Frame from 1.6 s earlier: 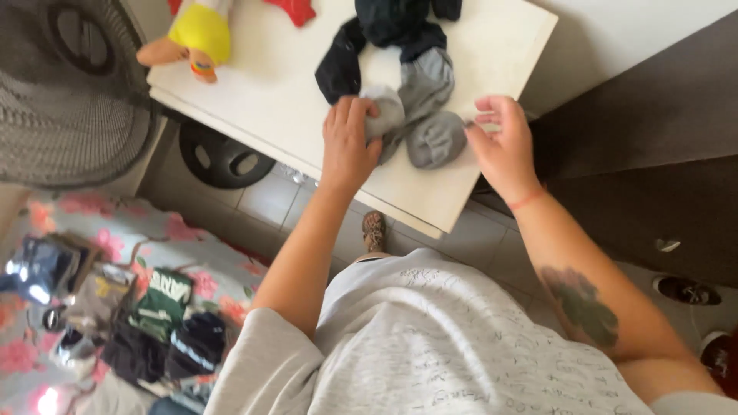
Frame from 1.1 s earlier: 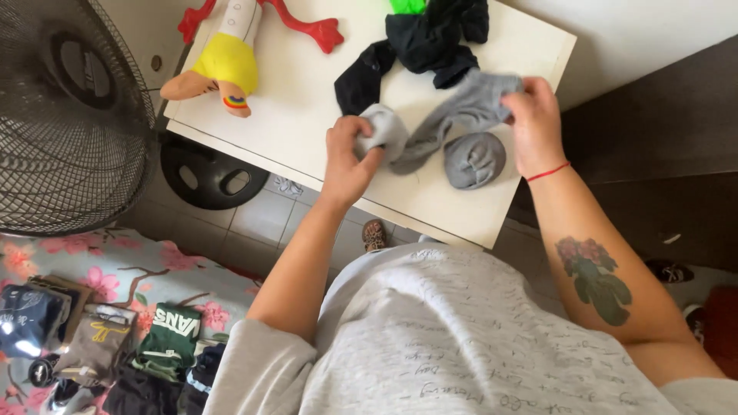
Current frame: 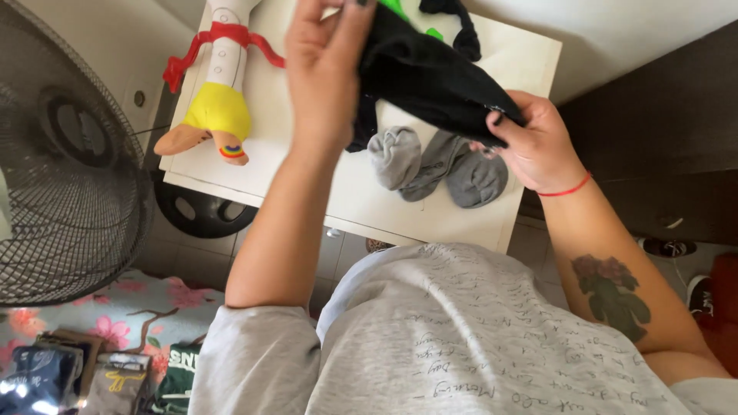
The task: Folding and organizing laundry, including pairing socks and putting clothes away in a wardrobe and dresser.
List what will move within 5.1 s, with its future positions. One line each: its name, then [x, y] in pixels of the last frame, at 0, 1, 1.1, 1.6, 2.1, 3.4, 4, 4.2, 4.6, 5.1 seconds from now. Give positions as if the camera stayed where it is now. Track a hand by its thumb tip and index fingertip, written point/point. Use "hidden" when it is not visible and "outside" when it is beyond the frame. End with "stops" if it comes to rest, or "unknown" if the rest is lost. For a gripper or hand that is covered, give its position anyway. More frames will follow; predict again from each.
black sock with gray logo: [432, 78] [614, 94] [614, 93] [604, 139] [577, 141] [574, 183] [604, 167] [565, 202] [503, 222] [484, 226]
dark sock with blue logo: [363, 122] [357, 112] [351, 113] [334, 128] stops
left hand: [367, 6]/[360, 4] [353, 92]/[343, 113] [337, 107]/[335, 112] [565, 206]/[547, 141] [603, 173]/[610, 172] [556, 162]/[559, 155] [574, 155]/[619, 159] [546, 182]/[547, 189] [464, 233]/[458, 233] [471, 199]/[453, 208]
right hand: [488, 115]/[490, 119] [712, 105]/[688, 75] [715, 107]/[689, 80] [731, 142]/[710, 122] [610, 182]/[629, 160] [643, 206]/[634, 186] [695, 182]/[634, 159] [602, 210]/[579, 204] [568, 234]/[578, 225] [531, 222]/[529, 230]

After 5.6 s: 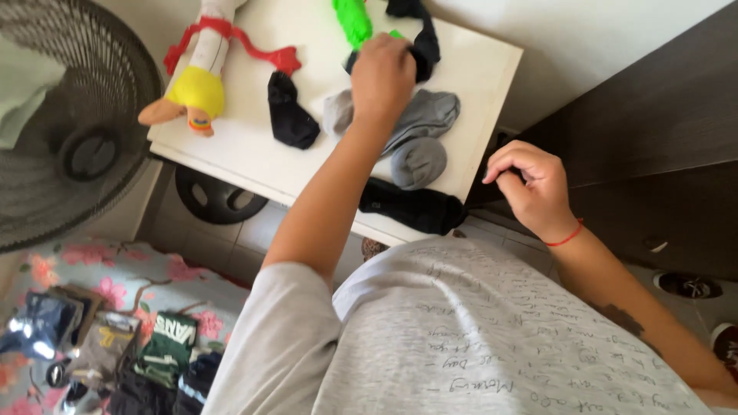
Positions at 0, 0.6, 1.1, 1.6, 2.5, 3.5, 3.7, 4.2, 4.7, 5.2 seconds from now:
navy sock with red mark: [413, 63] [428, 117] [475, 135] [383, 81] stops
dark sock with blue logo: [291, 112] [291, 112] [291, 112] [286, 105] [440, 150] [430, 182] [458, 172] [447, 166] [468, 238] [444, 181]
left hand: [402, 58]/[403, 56] [422, 122]/[432, 108] [357, 142]/[363, 113] [299, 118]/[285, 117] [429, 165]/[420, 158] [396, 166]/[406, 172] [430, 183]/[434, 183] [415, 170]/[424, 156] [422, 237]/[454, 217] [465, 195]/[463, 185]
right hand: [503, 173]/[490, 182] [485, 130]/[498, 112] [496, 140]/[491, 127] [425, 93]/[454, 66] [437, 157]/[458, 133] [436, 198]/[445, 203] [470, 159]/[481, 171] [455, 173]/[471, 160] [485, 156]/[470, 154] [514, 143]/[479, 153]

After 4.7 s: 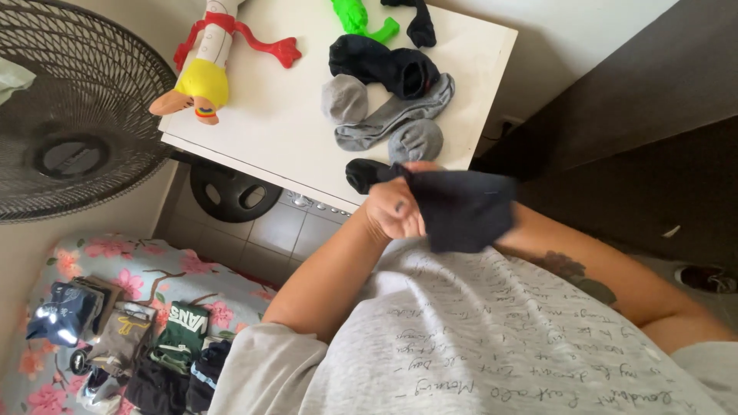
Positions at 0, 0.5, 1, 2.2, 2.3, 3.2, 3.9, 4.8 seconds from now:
dark sock with blue logo: [459, 207] [433, 152] [472, 157] [471, 157] [443, 153] [372, 144] stops
dark sock with blue logo: [417, 20] [417, 20] [417, 20] [417, 20] [417, 20] [417, 20] [399, 79] [410, 147]
left hand: [415, 209]/[446, 189] [453, 163]/[452, 154] [401, 146]/[411, 158] [398, 192]/[402, 179] [359, 183]/[370, 156] [338, 142]/[334, 120] [400, 90]/[383, 58] [415, 133]/[420, 121]
right hand: [472, 124]/[458, 124] [501, 111]/[466, 122] [548, 90]/[530, 122] [549, 65]/[535, 110] [527, 74]/[514, 113] [440, 9]/outside [425, 82]/[400, 71] [429, 147]/[423, 142]

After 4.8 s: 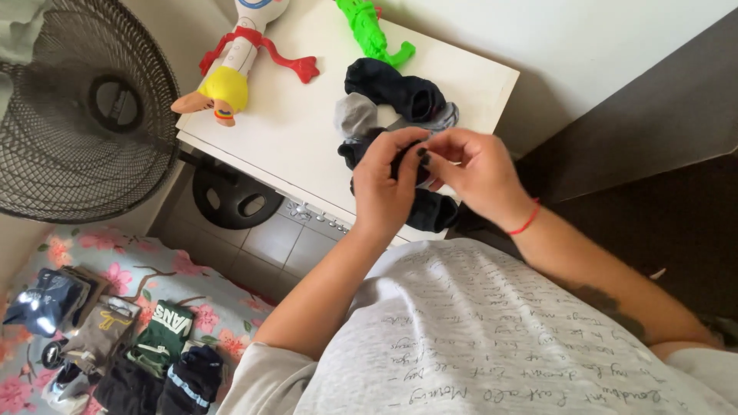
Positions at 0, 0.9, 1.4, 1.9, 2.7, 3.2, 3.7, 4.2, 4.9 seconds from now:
dark sock with blue logo: [409, 161] [432, 172] [418, 156] [447, 182] [592, 146] [584, 116] [576, 116] [529, 134] [549, 153]
left hand: [415, 142]/[420, 131] [428, 166]/[438, 161] [381, 142]/[391, 126] [438, 110]/[437, 127] [630, 120]/[625, 155] [612, 109]/[640, 142] [569, 47]/[559, 85] [489, 42]/[476, 79] [377, 98]/[384, 91]
right hand: [427, 158]/[421, 153] [412, 171]/[423, 167] [433, 146]/[426, 140] [465, 168]/[435, 172] [713, 141]/[652, 103] [728, 118]/[645, 68] [666, 104]/[581, 75] [612, 145]/[534, 150] [579, 142]/[582, 167]

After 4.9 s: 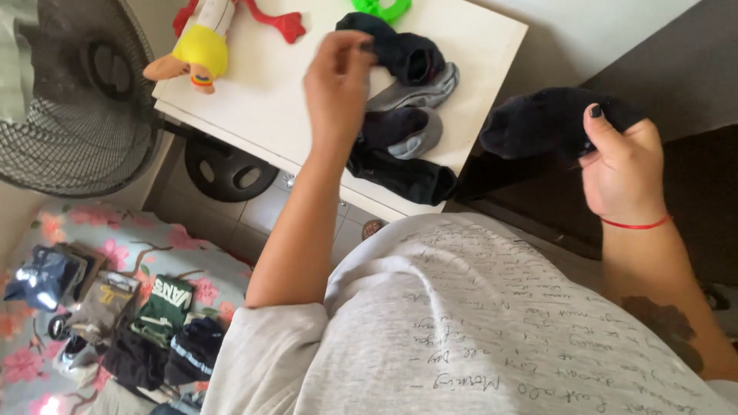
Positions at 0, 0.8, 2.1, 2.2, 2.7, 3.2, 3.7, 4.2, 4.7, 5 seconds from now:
navy sock with red mark: [398, 51] [398, 51] [398, 51] [398, 51] [398, 51] [398, 51] [398, 51] [390, 44] [425, 29] [399, 97]
dark sock with blue logo: [392, 126] [407, 108] hidden hidden hidden hidden hidden hidden hidden hidden
dark sock with blue logo: [553, 121] [426, 114] [453, 165] [463, 184] [457, 185] [478, 184] [528, 163] [500, 186] [533, 178] [529, 169]
left hand: [361, 57]/[369, 49] [414, 140]/[419, 137] [420, 87]/[424, 132] [441, 94]/[445, 139] [433, 115]/[446, 154] [455, 139]/[462, 135] [363, 167]/[359, 168] [406, 70]/[422, 46] outside [390, 134]/[401, 97]
right hand: [588, 108]/[589, 137] [427, 145]/[421, 158] [488, 168]/[471, 158] [488, 176]/[453, 168] [455, 181]/[466, 189] [492, 127]/[479, 154] [535, 131]/[540, 138] [503, 166]/[521, 175] [540, 156]/[555, 168] [538, 146]/[541, 150]

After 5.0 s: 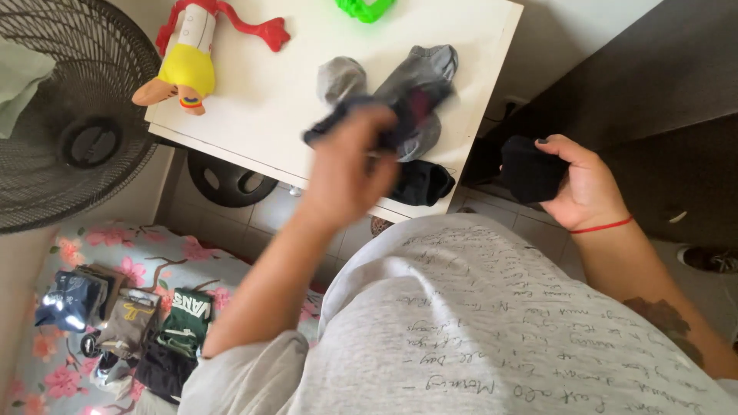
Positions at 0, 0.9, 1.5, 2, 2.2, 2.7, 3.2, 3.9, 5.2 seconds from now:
light gray rolled socks: [341, 81] [341, 81] [341, 81] [341, 81] [341, 81] [398, 79] [648, 291] outside outside
loose gray sock: [415, 71] [415, 71] [442, 72] [419, 151] [404, 161] [452, 111] outside outside outside
darker gray rolled socks: [422, 136] [450, 96] [523, 90] [525, 104] [516, 110] [593, 168] outside outside outside
navy sock with red mark: [386, 118] [412, 180] [412, 180] [412, 180] [415, 194] [457, 142] outside outside outside
dark sock with blue logo: [532, 169] [504, 102] [572, 84] [572, 102] [564, 108] [638, 191] outside outside outside
left hand: [381, 154]/[388, 117] [445, 128]/[432, 94] [424, 102]/[419, 90] [402, 174]/[384, 130] [390, 183]/[377, 172] [404, 122]/[409, 99] [680, 339]/[709, 339] outside outside
right hand: [540, 145]/[543, 149] [509, 117]/[497, 92] [586, 93]/[553, 70] [587, 110]/[560, 86] [577, 115]/[555, 94] [652, 208]/[637, 163] outside outside outside

